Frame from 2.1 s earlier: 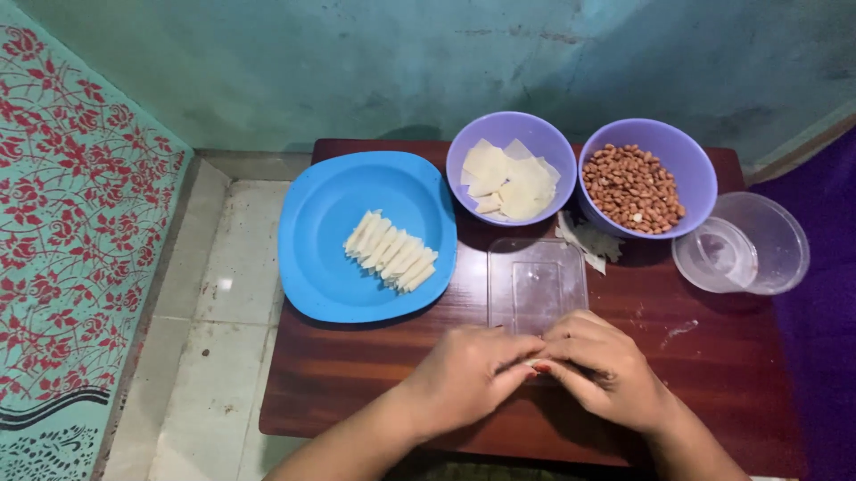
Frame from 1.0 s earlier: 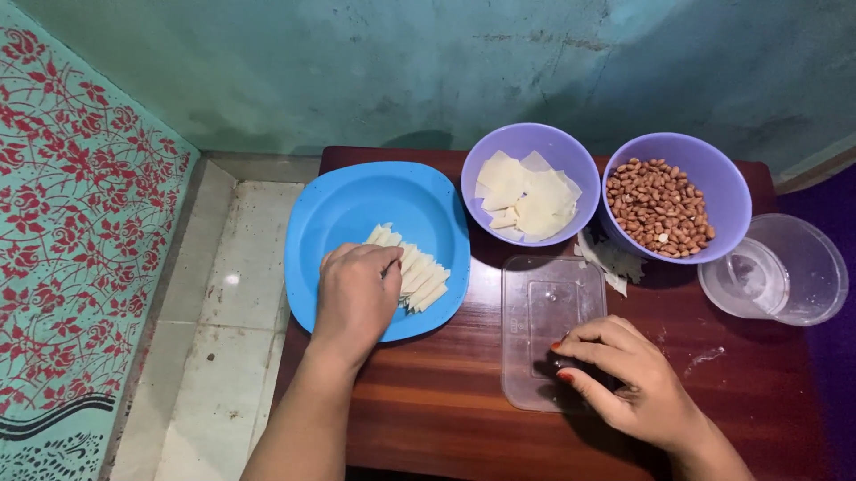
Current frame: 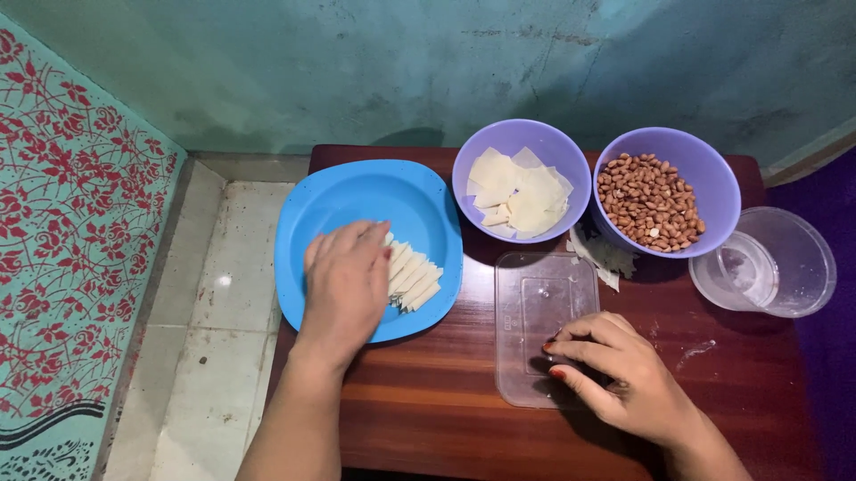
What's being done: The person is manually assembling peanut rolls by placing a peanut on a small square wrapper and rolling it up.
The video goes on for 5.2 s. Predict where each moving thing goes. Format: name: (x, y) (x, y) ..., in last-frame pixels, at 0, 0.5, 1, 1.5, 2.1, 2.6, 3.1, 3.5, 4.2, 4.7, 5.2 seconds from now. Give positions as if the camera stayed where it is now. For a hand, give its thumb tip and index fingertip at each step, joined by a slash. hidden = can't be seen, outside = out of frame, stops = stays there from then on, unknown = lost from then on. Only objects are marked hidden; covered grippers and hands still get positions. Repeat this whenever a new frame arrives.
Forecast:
left hand: (384, 256)/(386, 226) (443, 279)/(417, 234) (401, 262)/(407, 215) (332, 234)/(340, 227) (368, 240)/(366, 254) (506, 227)/(501, 202) (617, 294)/(594, 191) (630, 267)/(622, 153) (492, 158)/(497, 154) (486, 168)/(489, 156) (491, 179)/(500, 164)
right hand: (557, 374)/(549, 354) (559, 375)/(552, 355) (560, 372)/(552, 354) (555, 373)/(548, 353) (565, 370)/(556, 356) (725, 300)/(714, 311) (587, 269)/(553, 225) (603, 212)/(571, 156) outside/(826, 249) (835, 303)/(811, 285) (799, 301)/(790, 278)

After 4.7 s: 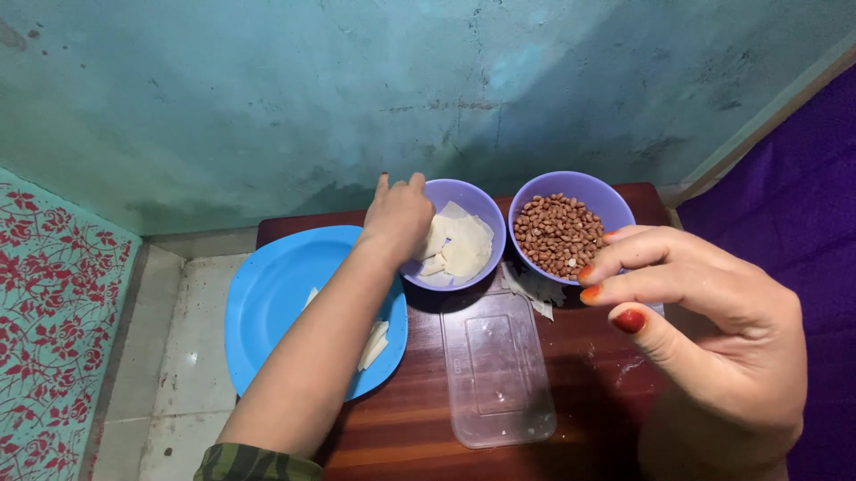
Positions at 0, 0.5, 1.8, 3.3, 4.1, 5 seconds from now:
small square pastry wrapper: hidden hidden (483, 238) (480, 231) (487, 225) (482, 346)
left hand: (411, 226)/(412, 215) (413, 236)/(419, 222) (417, 215)/(425, 215) (412, 242)/(413, 236) (431, 229)/(433, 228) (476, 346)/(479, 330)
right hand: (610, 322)/(595, 311) (594, 323)/(583, 307) (503, 240)/(493, 204) (500, 231)/(485, 215) (502, 221)/(489, 209) (497, 355)/(475, 310)

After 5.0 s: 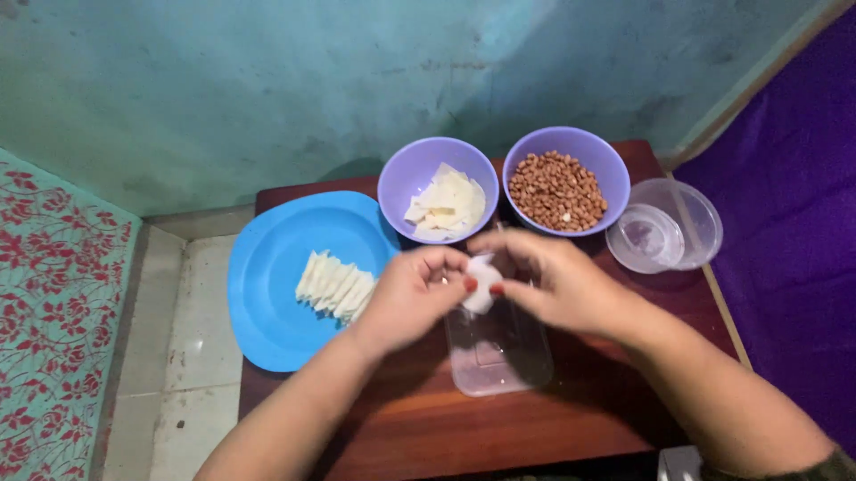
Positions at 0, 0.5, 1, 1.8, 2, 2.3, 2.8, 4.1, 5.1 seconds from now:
small square pastry wrapper: (480, 283) (499, 331) (497, 322) (487, 323) (492, 316) (489, 316) (491, 314) (498, 318) (489, 333)
left hand: (474, 284)/(477, 270) (480, 331)/(490, 327) (482, 326)/(486, 318) (502, 378)/(490, 336) (502, 376)/(488, 332) (503, 379)/(487, 332) (504, 379)/(489, 332) (504, 360)/(494, 325) (481, 361)/(480, 350)
right hand: (495, 290)/(472, 246) (513, 334)/(496, 314) (516, 323)/(505, 315) (506, 345)/(485, 305) (506, 353)/(482, 316) (508, 339)/(489, 308) (509, 343)/(489, 315) (579, 195)/(573, 189) (583, 187)/(585, 174)

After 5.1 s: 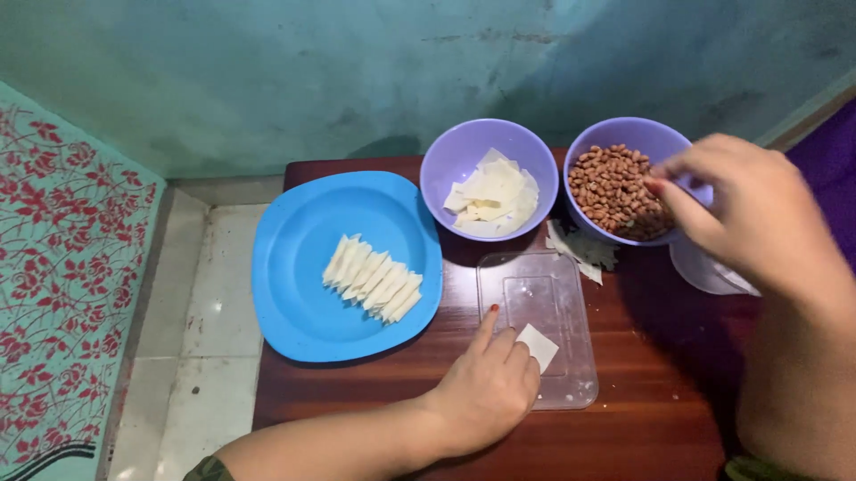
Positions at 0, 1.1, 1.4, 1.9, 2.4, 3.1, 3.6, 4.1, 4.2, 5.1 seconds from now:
small square pastry wrapper: (536, 347) (534, 324) stops
left hand: (525, 378)/(525, 366) (528, 357)/(532, 342) (526, 352)/(528, 344) (530, 342)/(529, 339) (532, 341)/(526, 341) (530, 342)/(522, 343) (532, 352)/(530, 348) (531, 352)/(530, 340) (532, 344)/(526, 336) (531, 339)/(528, 335)
right hand: (665, 193)/(668, 179) (543, 344)/(543, 337) (552, 349)/(543, 341) (549, 351)/(546, 347) (550, 347)/(550, 346) (543, 351)/(545, 346) (548, 351)/(545, 346) (545, 350)/(542, 342) (544, 346)/(545, 342) (544, 343)/(544, 336)

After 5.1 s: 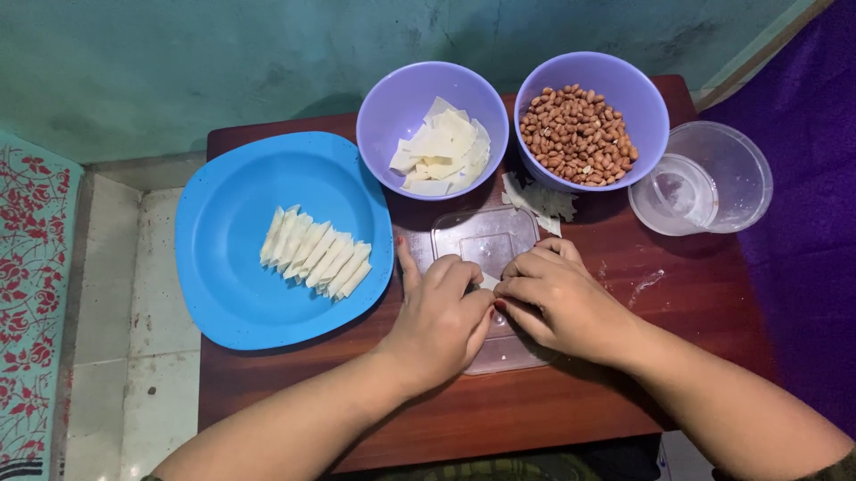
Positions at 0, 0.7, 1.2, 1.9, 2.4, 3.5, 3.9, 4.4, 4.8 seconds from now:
right hand: (504, 305)/(504, 298) (504, 307)/(502, 295) (502, 304)/(501, 295) (507, 298)/(503, 296) (505, 295)/(503, 294) (779, 159)/(725, 162) (684, 172)/(695, 214) (635, 277)/(612, 238) (525, 328)/(501, 286)

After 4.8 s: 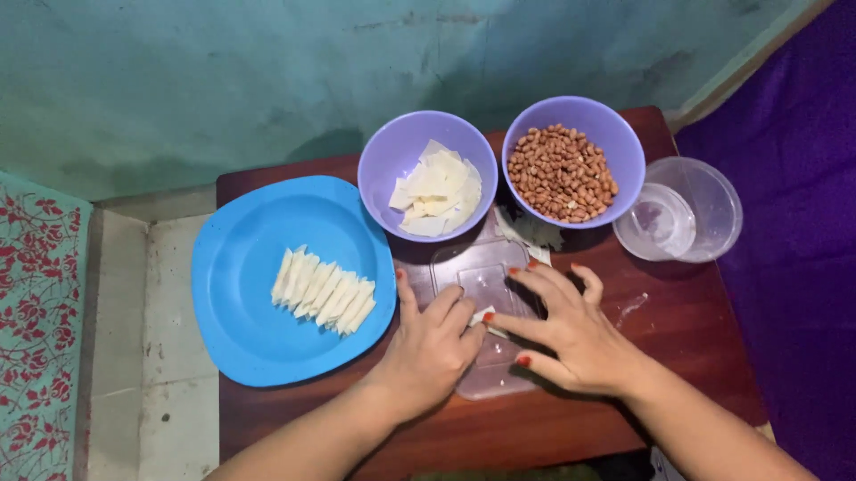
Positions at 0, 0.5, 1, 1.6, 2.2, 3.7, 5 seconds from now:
left hand: (475, 341)/(479, 317) (475, 340)/(478, 316) (478, 337)/(481, 312) (477, 337)/(480, 312) (474, 334)/(479, 310) (491, 321)/(490, 314) (497, 319)/(489, 313)
right hand: (519, 358)/(494, 317) (521, 355)/(502, 320) (513, 346)/(493, 297) (520, 348)/(495, 310) (515, 351)/(493, 302) (505, 331)/(504, 318) (506, 320)/(501, 316)

